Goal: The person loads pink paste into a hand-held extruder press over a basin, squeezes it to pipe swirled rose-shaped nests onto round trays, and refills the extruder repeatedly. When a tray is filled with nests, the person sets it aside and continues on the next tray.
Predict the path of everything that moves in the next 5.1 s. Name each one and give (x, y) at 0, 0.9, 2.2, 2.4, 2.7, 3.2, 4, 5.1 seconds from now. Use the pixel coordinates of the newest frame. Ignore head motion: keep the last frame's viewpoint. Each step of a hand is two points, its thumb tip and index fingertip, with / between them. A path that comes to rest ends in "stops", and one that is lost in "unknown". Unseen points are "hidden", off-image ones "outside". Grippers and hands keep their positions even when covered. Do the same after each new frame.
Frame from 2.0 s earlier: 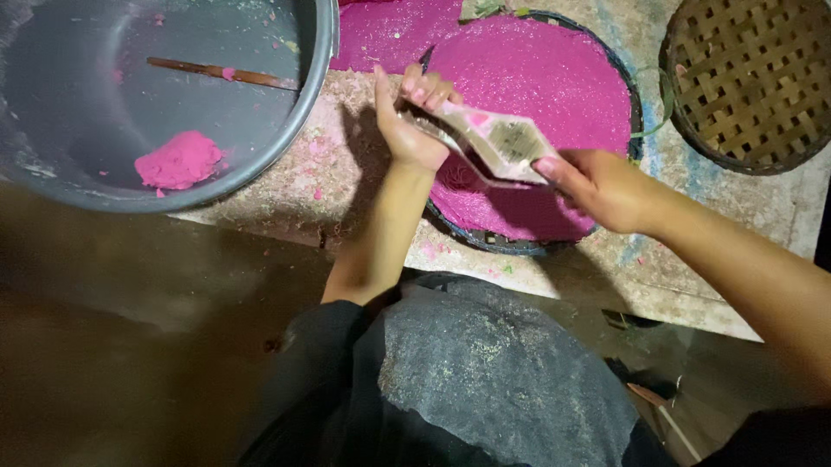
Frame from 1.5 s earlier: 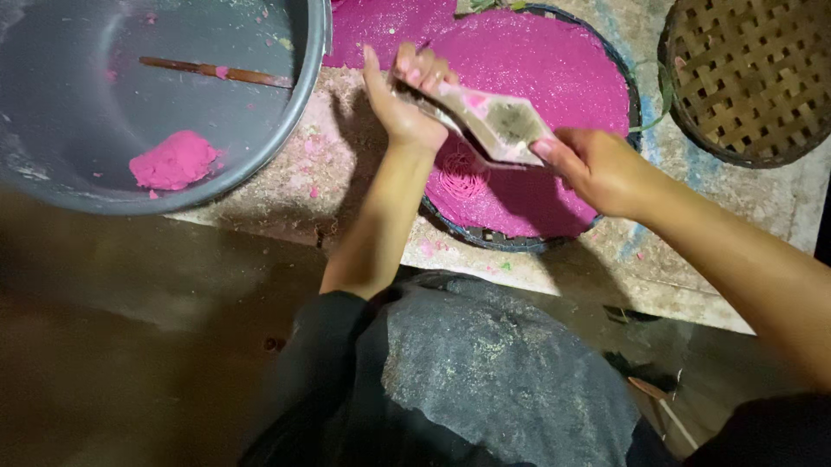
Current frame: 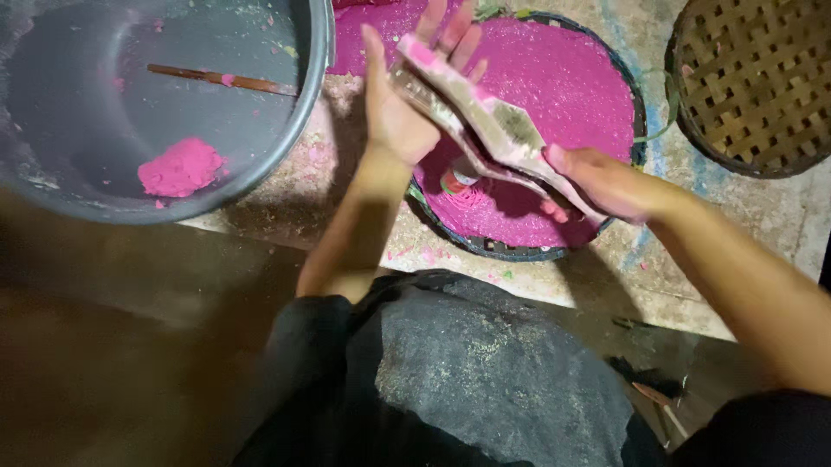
hand-held extruder press: (500, 136) (472, 96) (350, 131) (283, 241) (184, 221) (120, 95) (104, 107) (91, 104)
wooden stick spatula: (222, 79) (222, 79) (222, 79) (222, 79) (222, 79) (267, 113) (308, 143) (315, 161)
lump of pink paste: (180, 169) (180, 169) (180, 169) (180, 169) (180, 169) (180, 169) (180, 169) (199, 173)
left hand: (364, 39)/(430, 37) (344, 24)/(383, 49) (397, 121)/(406, 39) (318, 237)/(343, 197) (185, 202)/(207, 173) (167, 148)/(195, 156) (139, 109)/(97, 73) (132, 104)/(94, 77)
right hand: (556, 152)/(538, 195) (517, 109)/(521, 129) (439, 185)/(450, 116) (378, 246)/(371, 134) (236, 210)/(255, 202) outside (330, 153)/(333, 142) (331, 175)/(301, 165)

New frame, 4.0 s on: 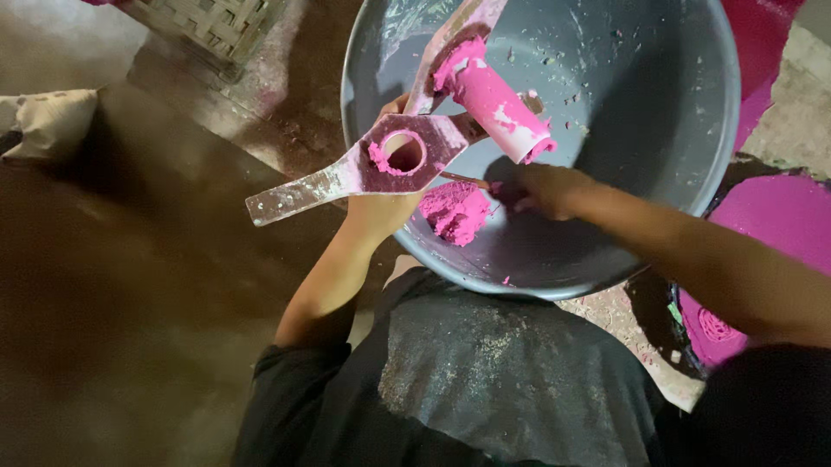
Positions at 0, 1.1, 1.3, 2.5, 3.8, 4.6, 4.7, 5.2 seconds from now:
hand-held extruder press: (415, 140) (416, 138) (417, 131) (458, 131) (433, 74) (473, 129) (473, 135) (461, 126)
wooden stick spatula: (483, 184) (503, 211) (498, 216) (544, 152) (481, 163) (526, 133) (529, 132) (543, 129)
left hand: (448, 153)/(425, 108) (453, 150)/(435, 118) (449, 141)/(429, 106) (463, 164)/(463, 123) (437, 103)/(426, 41) (463, 140)/(465, 85) (481, 165)/(489, 108) (461, 164)/(456, 108)
right hand: (518, 208)/(516, 195) (533, 238)/(500, 216) (521, 245)/(491, 219) (630, 161)/(601, 152) (506, 195)/(500, 154) (546, 153)/(531, 137) (529, 171)/(514, 147) (622, 139)/(582, 124)

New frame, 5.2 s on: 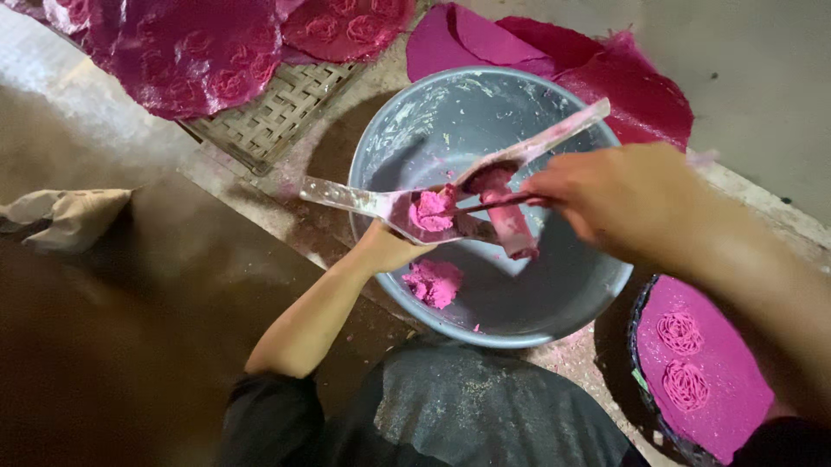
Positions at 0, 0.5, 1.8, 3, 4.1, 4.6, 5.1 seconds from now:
hand-held extruder press: (441, 208) (435, 211) (411, 167) (435, 254) outside (743, 398) (761, 384)
wooden stick spatula: (500, 202) (473, 211) (453, 222) hidden (459, 269) stops
round tray with pink liner: (721, 363) (721, 363) (721, 363) (721, 363) (681, 329) (731, 343) (731, 343)
left hand: (442, 238)/(437, 194) (431, 236)/(433, 187) (413, 188)/(400, 142) (442, 292)/(456, 245) (564, 321)/(561, 280) (678, 262)/(714, 260) (702, 282)/(721, 274)
right hand: (558, 208)/(529, 198) (546, 223)/(526, 218) (477, 251)/(468, 223) (452, 282)/(446, 231) outside outside/(718, 435) outside/(742, 456)

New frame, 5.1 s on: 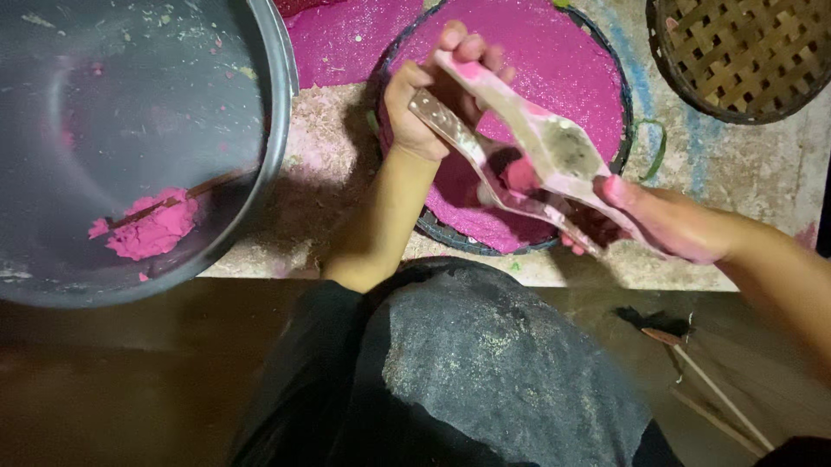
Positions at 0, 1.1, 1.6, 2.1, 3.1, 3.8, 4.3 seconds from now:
hand-held extruder press: (539, 156) (534, 131) (557, 115) (554, 113) (550, 64) (579, 62) (632, 135)
left hand: (428, 71)/(446, 48) (405, 4)/(455, 8) (445, 161)/(438, 117) outside/(460, 6) outside (447, 119)/(465, 87) (444, 119)/(441, 114)
right hand: (615, 187)/(570, 221) (589, 159)/(572, 195) (611, 156)/(574, 181) (617, 130)/(576, 181) (599, 87)/(594, 127) (623, 94)/(578, 110) (666, 196)/(603, 172)

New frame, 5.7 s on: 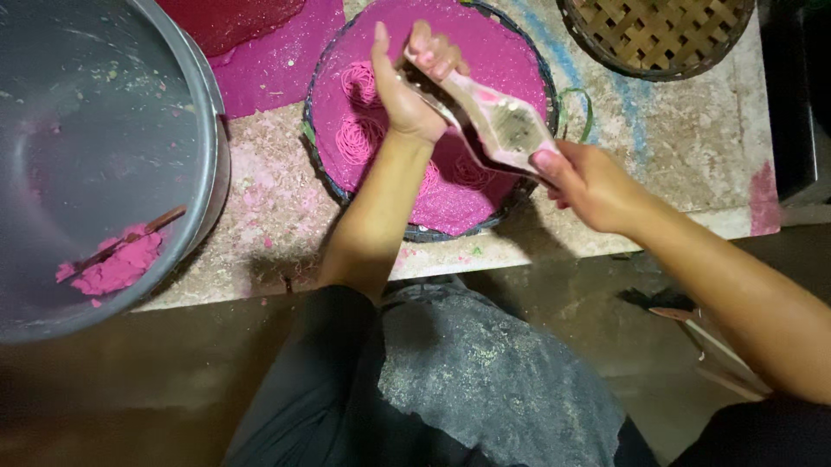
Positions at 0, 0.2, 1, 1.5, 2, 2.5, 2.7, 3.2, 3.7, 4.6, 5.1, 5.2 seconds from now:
hand-held extruder press: (504, 132) (503, 146) (531, 112) (525, 95) (521, 91) (536, 80) (545, 71) (595, 80) (613, 95) (139, 276) (156, 191) (143, 175)
left hand: (377, 28)/(412, 60) (383, 46)/(415, 77) (443, 137)/(450, 122) outside/(439, 26) outside/(437, 27) (449, 13)/(489, 36) (477, 45)/(481, 74) (465, 106)/(473, 103) (467, 108)/(484, 80) (119, 252)/(119, 242) (172, 230)/(186, 209) (166, 212)/(168, 202)
right hand: (540, 154)/(542, 176) (543, 162)/(551, 199) (571, 137)/(558, 164) (570, 113)/(565, 134) (563, 106)/(557, 131) (579, 102)/(582, 133) (584, 97)/(581, 123) (630, 127)/(591, 137) (640, 141)/(592, 138) (167, 297)/(183, 281) (122, 107)/(24, 92) (73, 156)/outside

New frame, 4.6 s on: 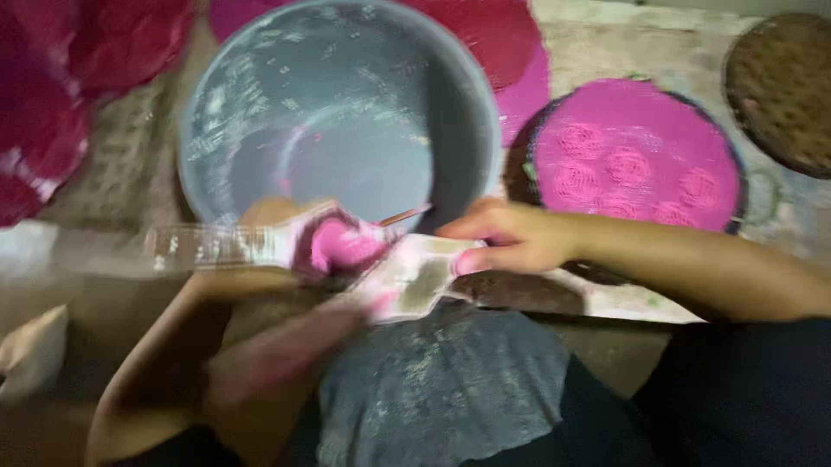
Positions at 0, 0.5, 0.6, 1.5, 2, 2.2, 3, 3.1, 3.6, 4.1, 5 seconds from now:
hand-held extruder press: (370, 259) (363, 196) (352, 182) (298, 186) (270, 193) (269, 195) (276, 193) (267, 188) (346, 187) (277, 156) (278, 154)
wooden stick spatula: (396, 218) (396, 218) (396, 218) (410, 224) (415, 226) (420, 219) (411, 246) (409, 252) (362, 187) (332, 149) (375, 176)
left hand: (327, 241)/(321, 234) (368, 231)/(379, 217) (360, 216)/(361, 208) (328, 183)/(290, 144) (291, 187)/(239, 159) (295, 184)/(237, 154) (299, 186)/(254, 156) (290, 180)/(242, 149) (356, 198)/(336, 156) (287, 167)/(239, 126) (287, 157)/(238, 120)
right hand: (462, 269)/(446, 264) (431, 120)/(396, 97) (402, 148)/(374, 90) (301, 186)/(285, 173) (429, 240)/(415, 232) (454, 214)/(447, 211) (445, 274)/(408, 252) (435, 251)/(410, 249) (391, 181)/(380, 175) (389, 172)/(367, 146) (426, 169)/(404, 161)

